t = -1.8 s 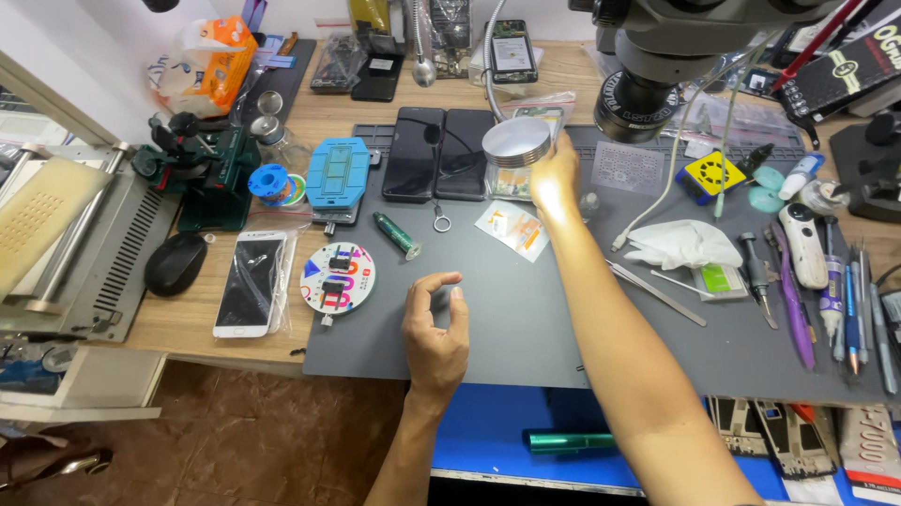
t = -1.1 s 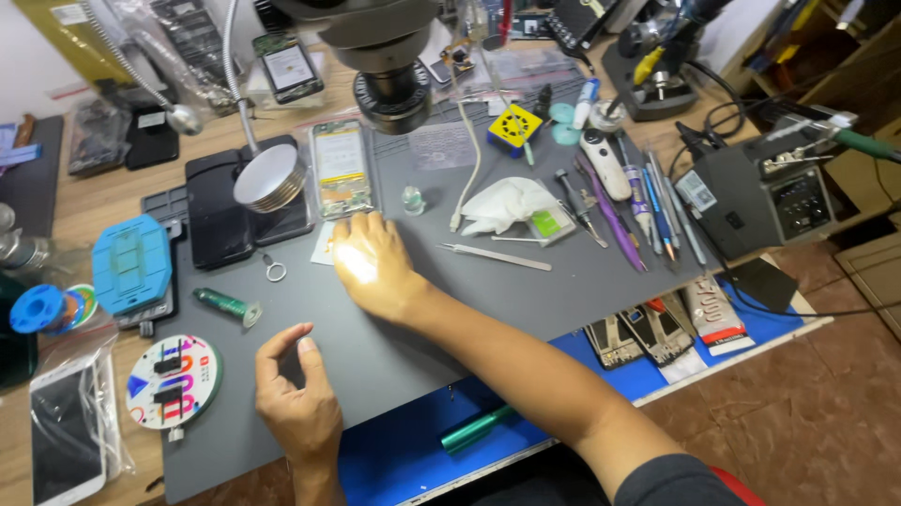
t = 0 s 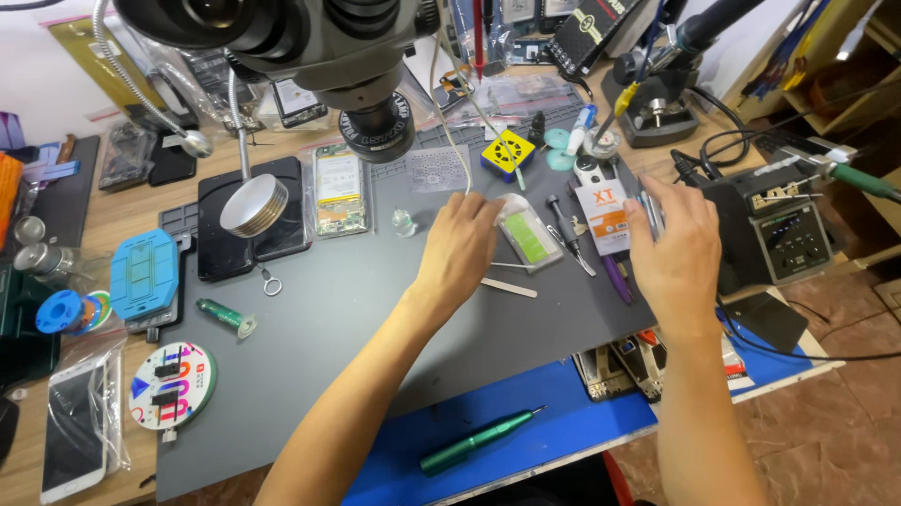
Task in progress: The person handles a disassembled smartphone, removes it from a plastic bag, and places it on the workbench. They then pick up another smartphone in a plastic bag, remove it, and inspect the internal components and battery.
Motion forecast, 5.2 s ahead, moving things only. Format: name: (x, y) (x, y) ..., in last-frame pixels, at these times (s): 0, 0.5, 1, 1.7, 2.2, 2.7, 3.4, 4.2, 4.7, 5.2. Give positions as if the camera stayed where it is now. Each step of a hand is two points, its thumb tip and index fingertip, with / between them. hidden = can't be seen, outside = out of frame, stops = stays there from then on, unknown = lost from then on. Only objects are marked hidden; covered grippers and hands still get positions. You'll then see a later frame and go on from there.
white and orange XT wipe packet: (607, 215) (609, 216) (436, 424) (405, 450) stops
crumpled white tissue: (507, 205) (313, 331) (311, 343) (383, 416) (435, 430) hidden hidden (439, 434) stops
open Infinix phone with green circuit board and grey battery: (297, 98) (297, 98) (297, 98) (297, 98) (297, 98) (297, 98) (287, 87) (301, 184) (354, 328) (376, 334)
left hand: (486, 229)/(500, 203) (317, 332)/(321, 311) (282, 341)/(311, 325) (367, 423)/(365, 404) (267, 313)/(272, 282) (281, 135)/(257, 147) (302, 121)/(292, 112) (294, 233)/(295, 211) (350, 392)/(348, 360) (312, 395)/(308, 366)
right hand: (632, 203)/(647, 179) (589, 241)/(629, 205) (475, 434)/(450, 423) (432, 455)/(417, 389) (443, 442)/(446, 432) (458, 329)/(454, 334) (459, 318)/(454, 331) (454, 329)/(451, 330) (407, 334)/(398, 305) (401, 324)/(388, 305)

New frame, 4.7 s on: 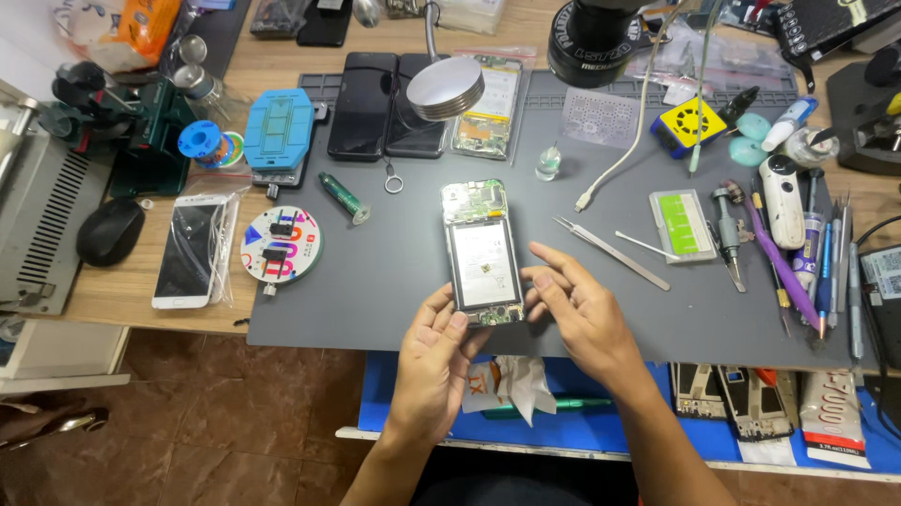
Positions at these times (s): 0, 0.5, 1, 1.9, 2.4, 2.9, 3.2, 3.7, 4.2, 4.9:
open Infinix phone with green circuit board and grey battery: (481, 253) (492, 265) (476, 263) (485, 250) (485, 249) (482, 252) (478, 251) (476, 247) (452, 231) (450, 232)
left hand: (461, 314)/(461, 282) (426, 304)/(426, 274) (424, 265)/(417, 233) (449, 271)/(447, 233) (479, 268)/(485, 238) (473, 268)/(480, 238) (471, 268)/(478, 238) (472, 267)/(478, 233) (443, 251)/(446, 227) (464, 265)/(447, 231)
right hand: (539, 279)/(530, 246) (528, 266)/(514, 243) (517, 267)/(503, 241) (527, 266)/(519, 238) (524, 268)/(520, 238) (522, 270)/(521, 241) (525, 263)/(530, 223) (505, 262)/(496, 221) (536, 253)/(515, 231) (507, 269)/(494, 251)

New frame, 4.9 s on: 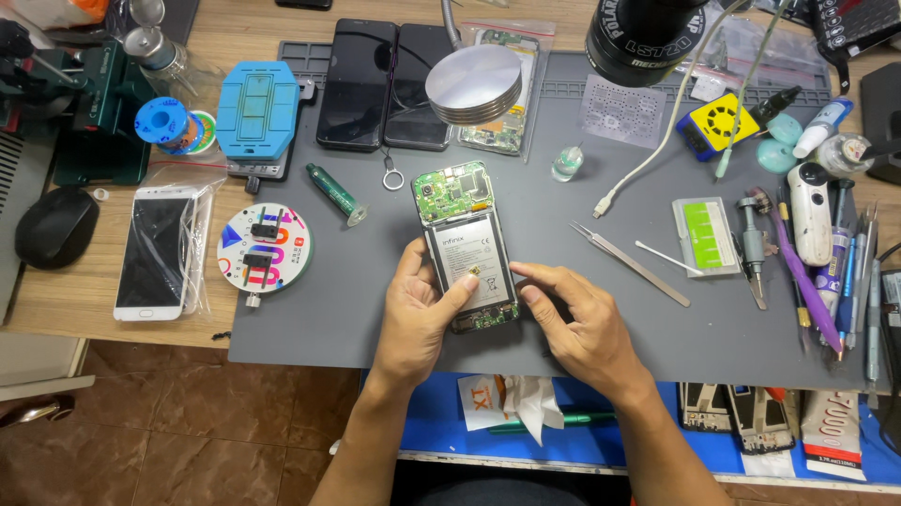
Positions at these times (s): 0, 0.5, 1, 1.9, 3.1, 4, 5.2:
open Infinix phone with green circuit board and grey battery: (466, 246) (461, 250) (458, 253) (461, 256) (495, 251) (513, 265) (463, 120)
left hand: (477, 279)/(457, 237) (466, 270)/(454, 238) (457, 261)/(456, 234) (460, 261)/(461, 236) (451, 248)/(462, 225) (505, 270)/(488, 237) (434, 116)/(438, 90)
right hand: (527, 287)/(513, 266) (525, 291)/(509, 275) (524, 290)/(508, 276) (525, 292)/(509, 280) (546, 275)/(534, 253) (511, 300)/(552, 226) (525, 287)/(553, 220)

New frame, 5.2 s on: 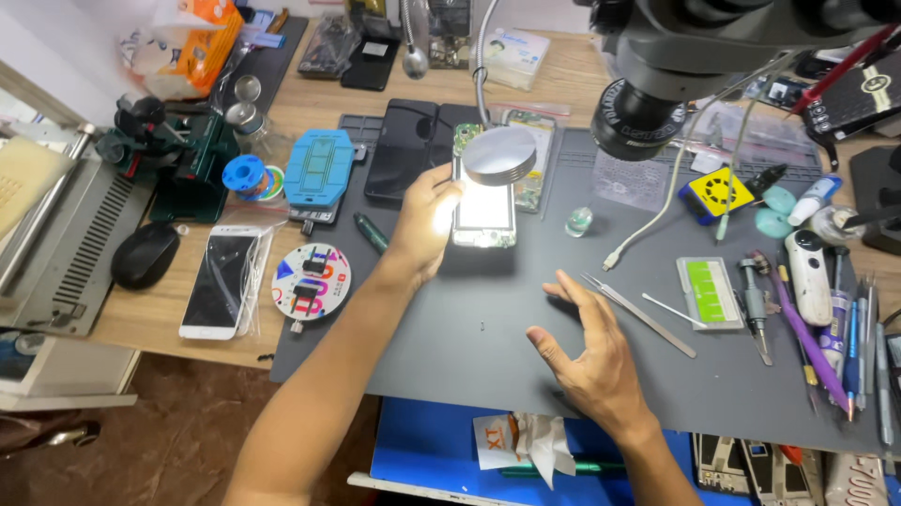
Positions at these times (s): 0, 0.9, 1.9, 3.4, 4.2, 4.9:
open Infinix phone with green circuit board and grey battery: (484, 190) (504, 76) (511, 61) stops
left hand: (461, 185)/(465, 164) (488, 71)/(483, 63) (482, 202)/(482, 161) (500, 346)/(503, 318) (493, 351)/(491, 325) (493, 363)/(497, 337)
right hand: (536, 332)/(562, 274) (537, 334)/(557, 280) (538, 331)/(547, 287) (543, 325)/(545, 304) (532, 336)/(535, 313) (535, 335)/(532, 310)

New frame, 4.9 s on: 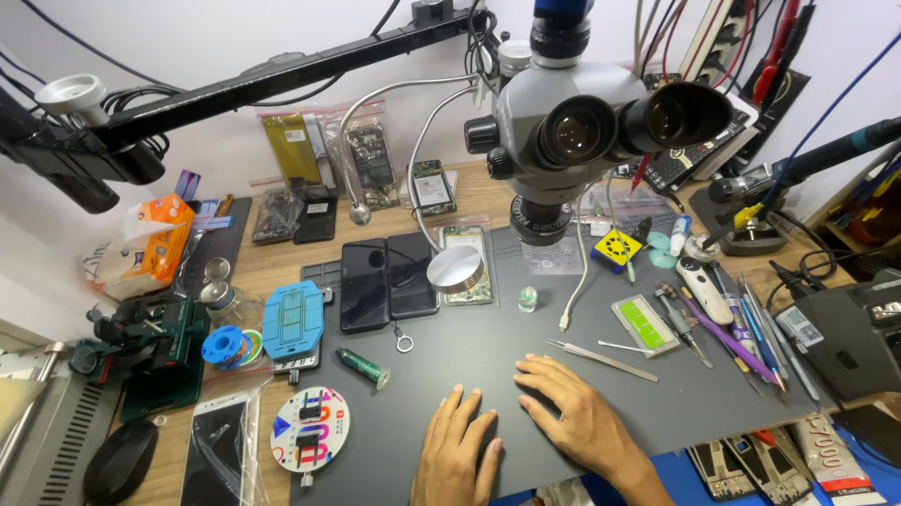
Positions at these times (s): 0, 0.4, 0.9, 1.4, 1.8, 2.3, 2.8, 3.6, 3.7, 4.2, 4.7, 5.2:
left hand: (497, 441)/(493, 414) (465, 429)/(460, 395) (416, 422)/(413, 393) (417, 428)/(416, 401) (419, 427)/(418, 401) (423, 418)/(428, 394) (414, 412)/(419, 391) (404, 405)/(408, 389) (403, 406)/(408, 390) (401, 409)/(408, 391) (411, 412)/(417, 392) (414, 417)/(420, 397)
right hand: (524, 401)/(514, 380) (520, 405)/(512, 379) (420, 389)/(404, 357) (411, 377)/(403, 362) (412, 378)/(404, 362) (481, 379)/(475, 359) (626, 260)/(637, 222) (601, 220)/(584, 217) (581, 225)/(583, 217) (573, 223)/(574, 216) (527, 316)/(533, 271) (516, 301)/(530, 265)

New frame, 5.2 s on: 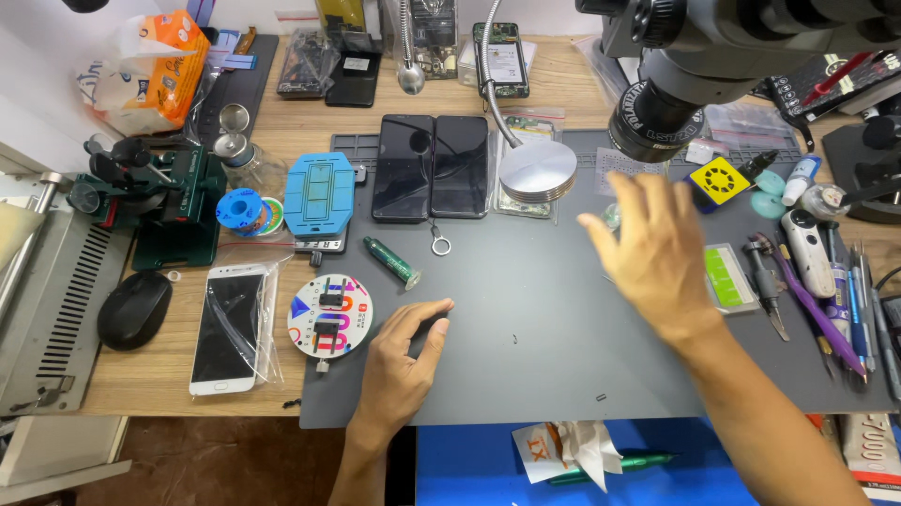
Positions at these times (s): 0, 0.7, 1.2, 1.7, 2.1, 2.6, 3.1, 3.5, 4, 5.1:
white phone screen assembly in clear zip bag: (234, 330) (234, 330) (234, 330) (234, 330) (232, 320) (234, 336) (500, 312) (529, 282) (524, 290) (517, 297)
left hand: (442, 324)/(450, 304) (439, 327)/(448, 306) (438, 327)/(447, 306) (427, 324)/(437, 309) (270, 321)/(199, 298) (216, 350)/(222, 300) (463, 287)/(500, 282) (511, 336)/(494, 256) (510, 333)/(488, 265) (496, 334)/(488, 272)
right hand: (582, 218)/(615, 177) (505, 184)/(544, 142) (514, 175)/(546, 144) (501, 165)/(520, 155) (483, 173)/(496, 145) (465, 239)/(459, 216) (549, 224)/(545, 234) (588, 241)/(582, 259) (593, 268)/(600, 263) (595, 275)/(591, 265)

